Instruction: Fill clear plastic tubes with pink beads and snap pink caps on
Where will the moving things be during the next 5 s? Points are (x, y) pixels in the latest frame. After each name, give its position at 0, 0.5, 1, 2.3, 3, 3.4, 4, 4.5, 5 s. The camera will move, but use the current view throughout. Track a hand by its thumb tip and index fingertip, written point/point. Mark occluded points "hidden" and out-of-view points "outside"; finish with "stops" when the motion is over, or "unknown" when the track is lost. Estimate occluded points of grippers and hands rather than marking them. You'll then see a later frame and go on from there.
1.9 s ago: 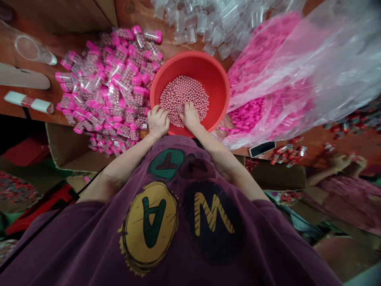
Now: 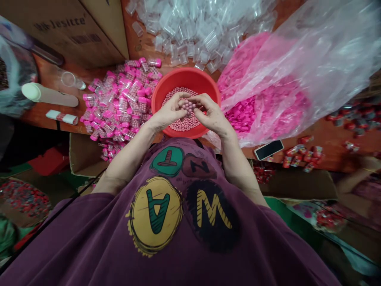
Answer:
clear plastic tube: (188, 106) (186, 111) (184, 112) (185, 116) (183, 120) (200, 112) (190, 106) (192, 107) (193, 108)
pink cap: hidden hidden hidden hidden (224, 126) (218, 106) (199, 108) (197, 101) (197, 103)
left hand: (189, 112)/(189, 96) (186, 109)/(185, 105) (184, 98)/(188, 105) (192, 108)/(184, 116) (188, 107)/(185, 115) (207, 111)/(201, 108) (198, 108)/(191, 102) (198, 104)/(197, 104) (198, 106)/(199, 107)
right hand: (194, 109)/(186, 100) (185, 118)/(188, 112) (200, 111)/(199, 109) (242, 111)/(241, 114) (224, 126)/(224, 124) (230, 104)/(225, 101) (198, 111)/(194, 104) (201, 103)/(196, 98) (201, 103)/(198, 100)

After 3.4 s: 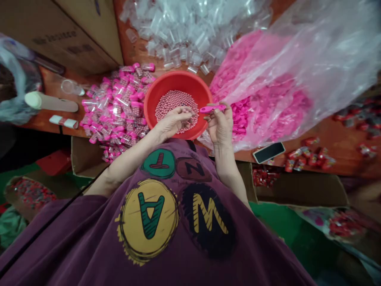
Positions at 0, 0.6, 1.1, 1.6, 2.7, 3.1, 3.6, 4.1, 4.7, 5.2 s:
clear plastic tube: (188, 116) (178, 111) (180, 111) (181, 112) (181, 115) (179, 114) (179, 115) (179, 115) (178, 117) (182, 122)
pink cap: (206, 110) (188, 112) (183, 105) (184, 107) (184, 110) (181, 109) (182, 110) (182, 111) (181, 113) (183, 115)
left hand: (193, 115)/(189, 112) (185, 112)/(179, 107) (185, 108)/(184, 108) (186, 110)/(187, 111) (187, 110)/(185, 113) (184, 110)/(183, 112) (183, 110)/(183, 113) (186, 111)/(183, 116) (187, 111)/(184, 116) (188, 113)/(186, 120)
right hand: (216, 107)/(213, 104) (187, 114)/(183, 108) (186, 107)/(182, 102) (187, 107)/(185, 104) (187, 113)/(184, 111) (184, 112)/(181, 109) (185, 113)/(181, 110) (184, 113)/(180, 112) (190, 113)/(190, 105) (176, 126)/(181, 115)

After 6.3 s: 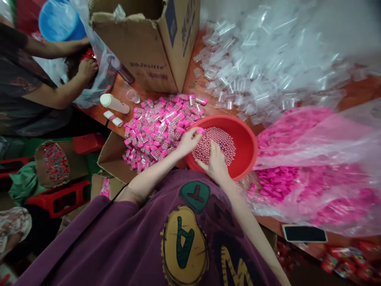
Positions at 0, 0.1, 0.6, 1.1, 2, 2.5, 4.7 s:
left hand: (201, 134)/(203, 132) (186, 122)/(190, 118) (202, 131)/(203, 120) (196, 127)/(196, 120) (207, 122)/(206, 117) (171, 143)/(177, 141) unknown
right hand: (199, 157)/(208, 140) (200, 159)/(203, 148) (215, 166)/(212, 166) (216, 166)/(214, 167) (214, 166)/(213, 167) (212, 167)/(211, 168) (237, 141)/(234, 145)

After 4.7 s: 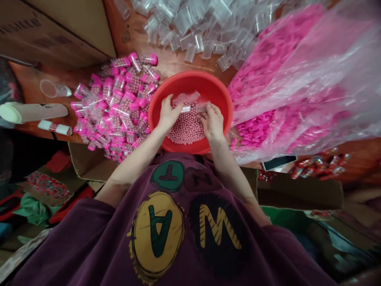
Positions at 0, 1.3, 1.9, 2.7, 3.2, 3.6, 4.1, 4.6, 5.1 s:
clear plastic tube: (202, 107) (183, 133) (202, 107) (180, 129) (196, 136) (200, 134) (198, 138) (192, 139) (184, 139)
right hand: (207, 101)/(206, 105) (179, 140)/(178, 135) (200, 106)/(198, 112) (179, 135)/(181, 120) (198, 143)/(197, 138) (207, 138)/(202, 133) (201, 142)/(201, 135) (189, 146)/(198, 138) (218, 130)/(219, 127)

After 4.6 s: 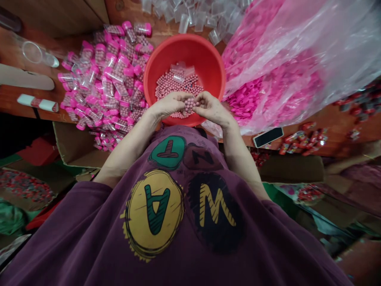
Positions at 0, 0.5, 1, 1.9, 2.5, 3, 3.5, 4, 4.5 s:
clear plastic tube: (190, 103) (182, 103) (186, 104) (195, 97) (198, 99) (200, 102) (201, 103) (197, 103) (198, 108)
left hand: (189, 110)/(197, 103) (190, 93)/(186, 99) (194, 101)/(191, 102) (204, 94)/(192, 91) (204, 100)/(203, 97) (206, 98)/(206, 97) (209, 100)/(204, 103) (205, 95)/(201, 100) (206, 100)/(204, 104)
right hand: (187, 109)/(195, 103) (214, 96)/(214, 97) unknown

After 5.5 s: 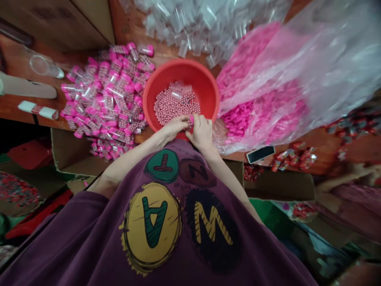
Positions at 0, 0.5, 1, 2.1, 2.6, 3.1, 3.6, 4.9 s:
clear plastic tube: (177, 95) (175, 91) (179, 102) (174, 115) (198, 96) (171, 111) (180, 103) (181, 117)
left hand: (189, 127)/(194, 121) (130, 99)/(126, 82) (176, 106)/(177, 100) (176, 120)/(178, 108) (152, 107)/(153, 103) (152, 106)/(153, 105) (176, 104)/(176, 99) (181, 110)/(186, 108)
right hand: (187, 129)/(190, 113) (178, 98)/(180, 92) (178, 108)/(179, 100) (181, 126)/(172, 118) (198, 93)/(194, 98) (169, 115)/(167, 112) (176, 108)/(180, 96) (185, 115)/(189, 111)

